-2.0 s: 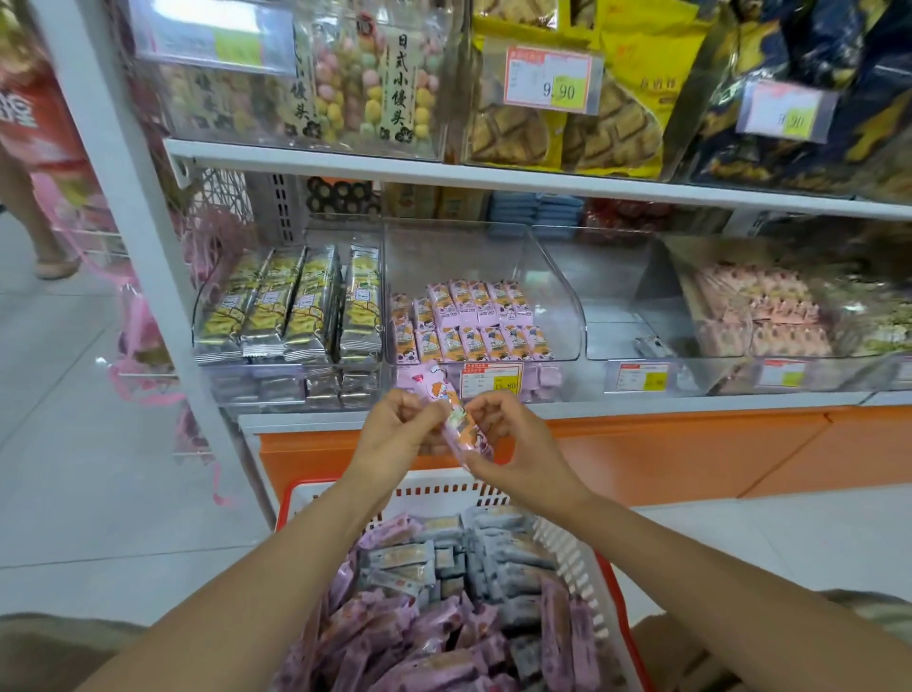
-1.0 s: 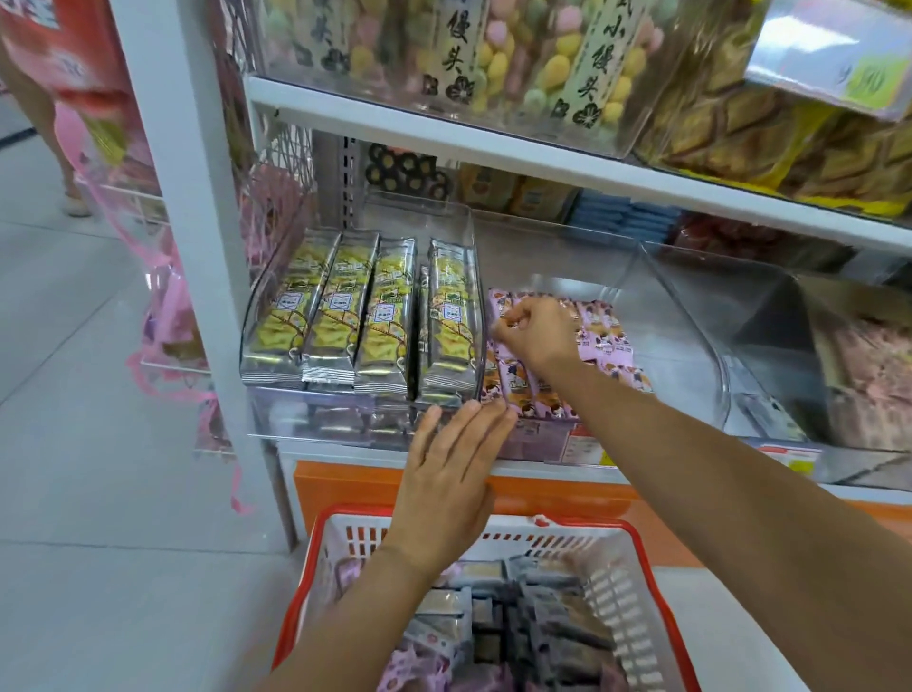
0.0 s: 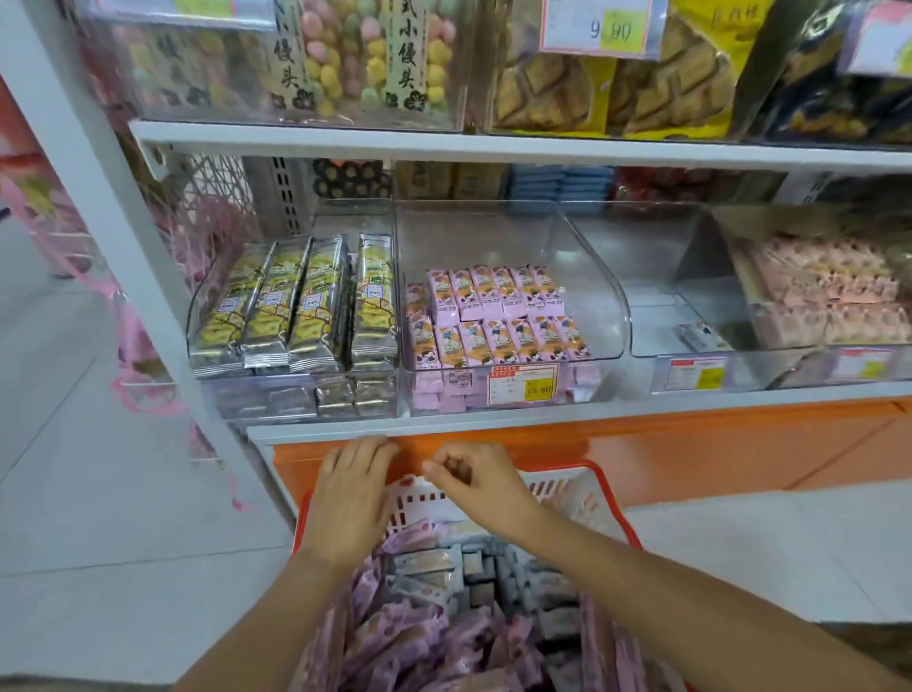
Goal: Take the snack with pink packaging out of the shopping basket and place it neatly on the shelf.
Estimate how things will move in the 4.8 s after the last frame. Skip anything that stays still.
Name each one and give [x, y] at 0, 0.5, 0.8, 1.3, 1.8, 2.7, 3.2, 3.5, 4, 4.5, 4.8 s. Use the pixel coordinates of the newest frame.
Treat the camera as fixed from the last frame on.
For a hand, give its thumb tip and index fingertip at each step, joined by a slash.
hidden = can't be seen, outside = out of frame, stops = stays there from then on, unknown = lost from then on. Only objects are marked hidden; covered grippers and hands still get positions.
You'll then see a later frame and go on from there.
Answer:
pink snack packet: [413, 537] [413, 537] [411, 533] [426, 527] [468, 496] [429, 299] [428, 281] [426, 284] [420, 295] stops
left hand: [386, 495]/[394, 457] [370, 525]/[377, 454] [376, 516]/[379, 451] [382, 525]/[381, 458] [459, 486]/[467, 497] [395, 448]/[415, 362] [404, 439]/[417, 358] [403, 431]/[421, 360] [396, 521]/[389, 470] [369, 526]/[363, 454] [366, 523]/[364, 452]
right hand: [426, 461]/[435, 482] [434, 530]/[442, 522] [431, 520]/[444, 527] [458, 506]/[455, 496] [492, 452]/[496, 431] [438, 299]/[451, 286] [417, 287]/[423, 291] [423, 286]/[422, 286] [452, 396]/[438, 402] [434, 543]/[435, 531] [428, 595]/[436, 577]

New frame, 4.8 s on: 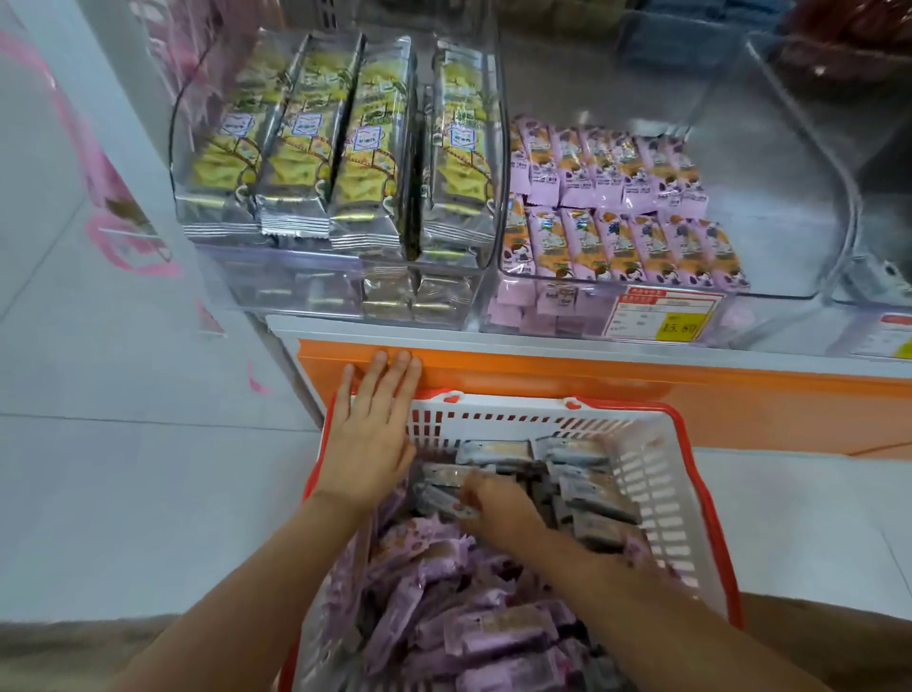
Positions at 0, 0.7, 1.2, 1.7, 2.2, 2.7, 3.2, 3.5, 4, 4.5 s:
pink snack packet: [413, 535] [413, 535] [413, 535] [417, 514] [421, 515] [471, 479] [573, 448] [664, 361] [768, 245] [728, 239]
left hand: [400, 435]/[406, 359] [401, 435]/[407, 358] [407, 443]/[407, 359] [406, 447]/[408, 361] [400, 447]/[407, 362] [454, 440]/[461, 434] [585, 445]/[548, 433] [660, 359]/[621, 367] [547, 371]/[605, 266] [542, 367]/[604, 267]
right hand: [457, 513]/[466, 495] [435, 513]/[427, 501] [445, 499]/[441, 497] [441, 521]/[437, 467] [441, 508]/[443, 479] [495, 465]/[486, 436] [587, 486]/[609, 426] [685, 418]/[709, 375] [759, 251]/[766, 237] [761, 244]/[753, 252]

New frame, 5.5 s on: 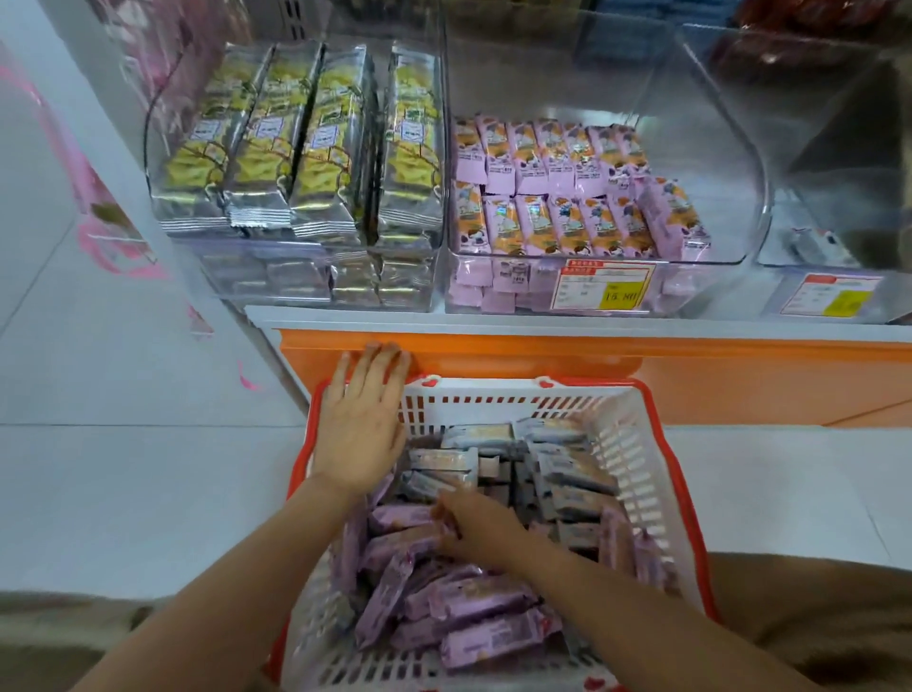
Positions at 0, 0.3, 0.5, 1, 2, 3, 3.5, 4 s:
pink snack packet: [408, 544] [415, 534] [442, 493] [534, 391] [641, 208] [647, 216] stops
pink snack packet: [403, 515] [403, 515] [403, 515] [403, 515] [403, 515] [403, 515] [415, 503] [496, 427]
left hand: [392, 427]/[396, 357] [392, 421]/[399, 355] [405, 427]/[411, 364] [537, 389]/[537, 379] [488, 348]/[521, 244] [393, 423]/[399, 346] [391, 417]/[400, 346] [477, 424]/[486, 397]
right hand: [434, 538]/[436, 513] [433, 541]/[442, 516] [458, 482]/[463, 470] [546, 374]/[564, 321] [647, 225]/[643, 237] [440, 508]/[438, 489] [423, 509]/[431, 491] [493, 424]/[495, 395]

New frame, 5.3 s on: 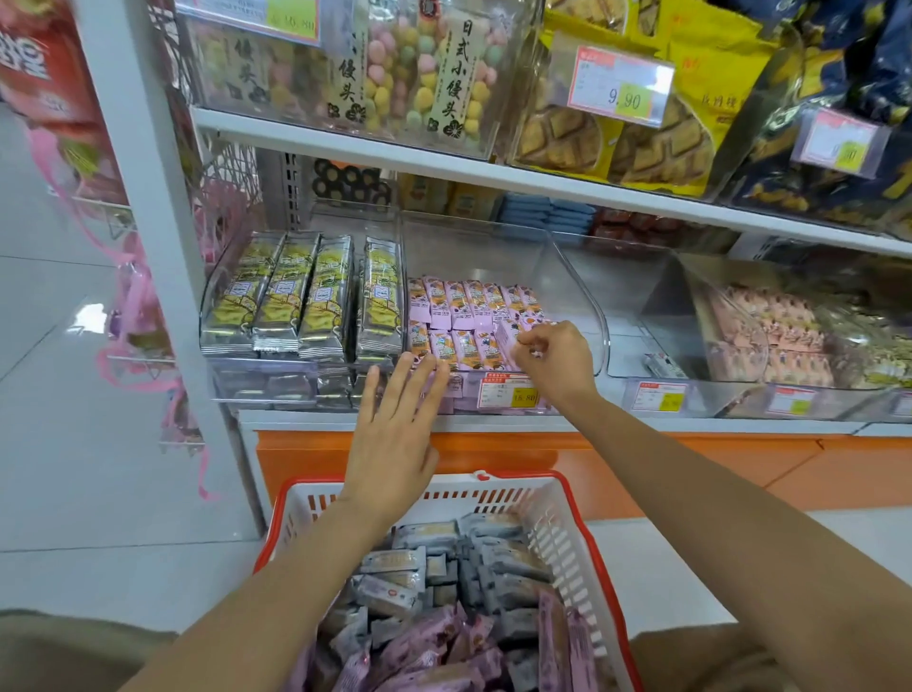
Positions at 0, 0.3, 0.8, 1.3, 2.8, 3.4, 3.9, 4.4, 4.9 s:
pink snack packet: [420, 629] [420, 629] [420, 629] [414, 630] [504, 355] [491, 341] stops
left hand: [419, 442]/[439, 366] [413, 442]/[431, 373] [372, 521]/[387, 449] [367, 521]/[376, 451] [452, 410]/[453, 372] [421, 448]/[434, 363] [406, 475]/[428, 418] [369, 524]/[378, 446] [372, 519]/[380, 444]
right hand: [517, 347]/[518, 341] [517, 346]/[519, 334] [426, 531]/[424, 517] [432, 619]/[431, 597] [510, 385]/[521, 361] [489, 343]/[497, 339] [487, 362]/[486, 358] [418, 615]/[416, 608] [423, 619]/[419, 614]

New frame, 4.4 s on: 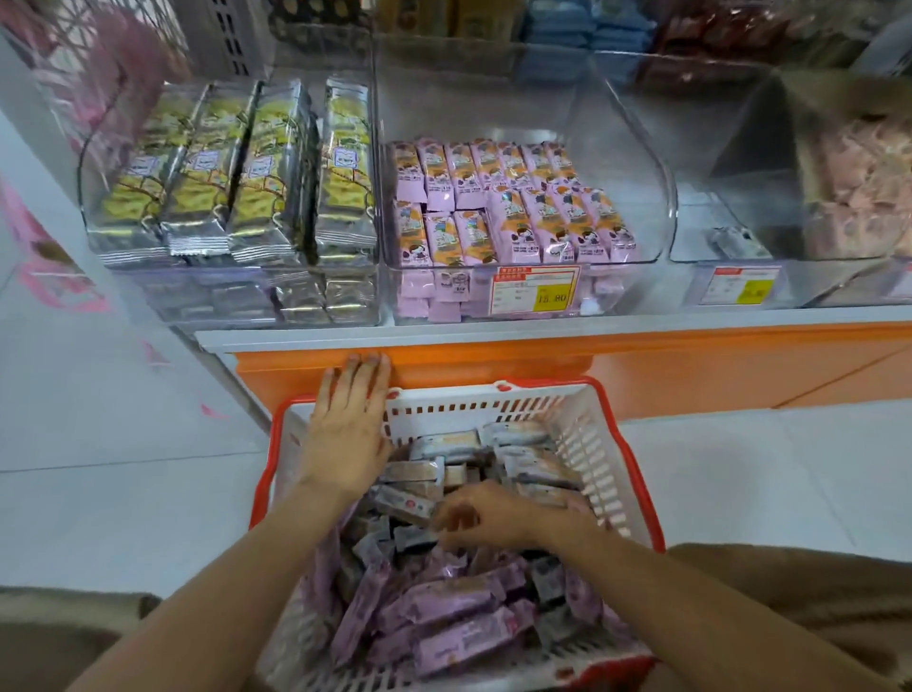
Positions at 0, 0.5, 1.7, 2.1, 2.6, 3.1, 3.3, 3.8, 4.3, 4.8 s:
pink snack packet: hidden [427, 564] [493, 269] [485, 216] [471, 222] [484, 224] stops
pink snack packet: [452, 598] [452, 598] [452, 598] [452, 598] [452, 598] [452, 598] [452, 598] [450, 525] [487, 415] [475, 309]
left hand: [377, 443]/[379, 361] [380, 438]/[380, 358] [422, 322]/[432, 273] [412, 372]/[418, 266] [410, 367]/[421, 268] [401, 455]/[406, 368] [399, 445]/[400, 365] [405, 437]/[403, 363] [478, 397]/[487, 406] [450, 309]/[465, 320]
right hand: [436, 535]/[435, 524] [441, 536]/[438, 530] [511, 326]/[527, 287] [479, 218]/[488, 196] [482, 231]/[479, 228] [457, 480]/[454, 465] [451, 563]/[446, 544] [458, 508]/[455, 493] [495, 368]/[512, 331] [495, 361]/[513, 310]

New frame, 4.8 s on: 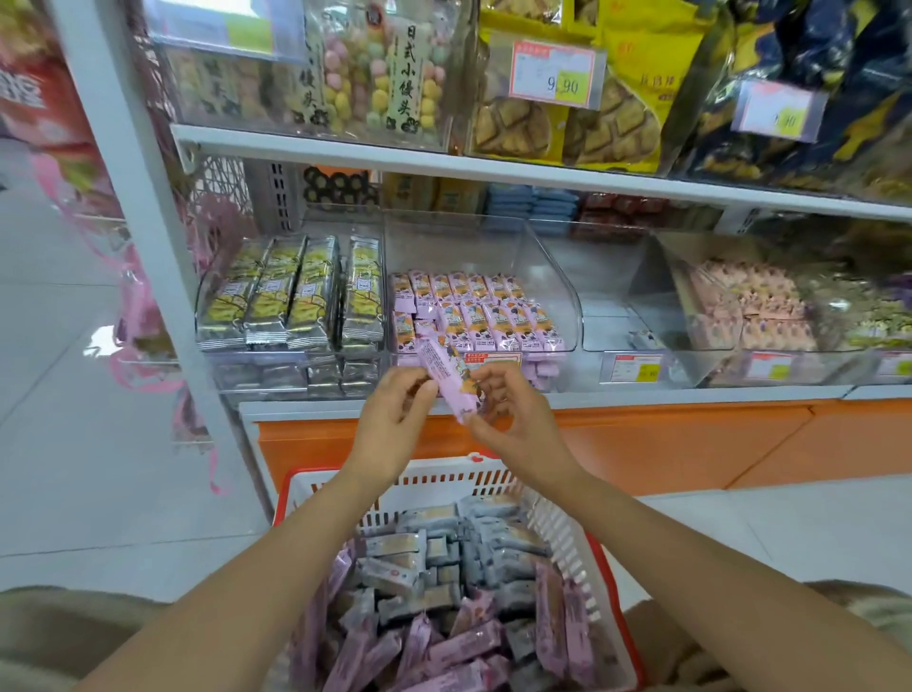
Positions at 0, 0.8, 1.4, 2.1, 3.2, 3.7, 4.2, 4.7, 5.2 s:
pink snack packet: [447, 377] [425, 327] stops
pink snack packet: [415, 648] [415, 648] [415, 648] [413, 640] [440, 417] [414, 313] [408, 330] stops
left hand: [431, 378]/[442, 388] [395, 426]/[406, 356] [391, 485]/[402, 428] [380, 499]/[382, 431] [432, 406]/[450, 416] [367, 415]/[359, 340] [366, 421]/[360, 345] [384, 470]/[399, 414] [383, 513]/[387, 443]
right hand: [462, 413]/[471, 376] [431, 338]/[433, 333] [434, 459]/[428, 450] [416, 624]/[415, 609] [446, 446]/[453, 416] [416, 322]/[422, 310] [400, 333]/[404, 335] [419, 441]/[415, 432] [438, 633]/[433, 614]

